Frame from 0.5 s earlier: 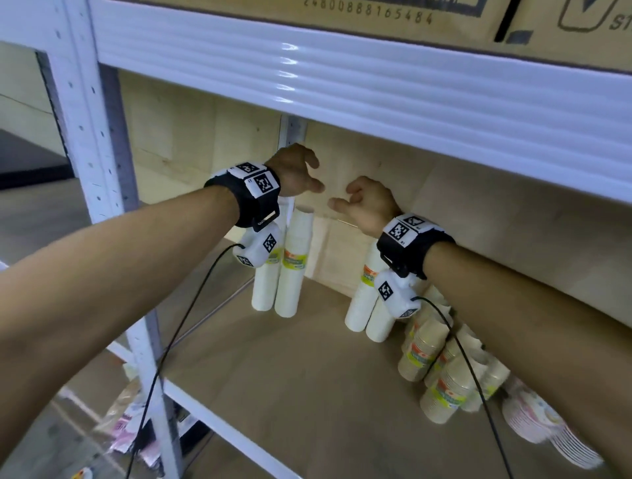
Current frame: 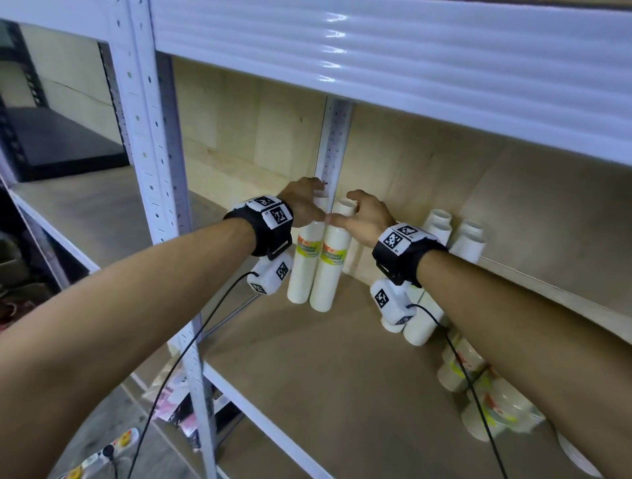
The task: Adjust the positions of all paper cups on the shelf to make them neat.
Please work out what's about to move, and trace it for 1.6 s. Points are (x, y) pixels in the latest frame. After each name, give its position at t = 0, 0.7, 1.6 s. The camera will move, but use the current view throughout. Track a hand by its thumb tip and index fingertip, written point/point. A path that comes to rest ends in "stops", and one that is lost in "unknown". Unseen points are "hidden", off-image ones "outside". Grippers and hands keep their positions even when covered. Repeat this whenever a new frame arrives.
tall white paper cup stack: (307, 250) (321, 259) (410, 299)
tall white paper cup stack: (333, 256) (348, 265) (441, 310)
left hand: (326, 216)/(320, 188) (341, 221)/(341, 199) (438, 263)/(437, 234)
right hand: (325, 215)/(344, 202) (346, 222)/(359, 212) (438, 258)/(458, 241)

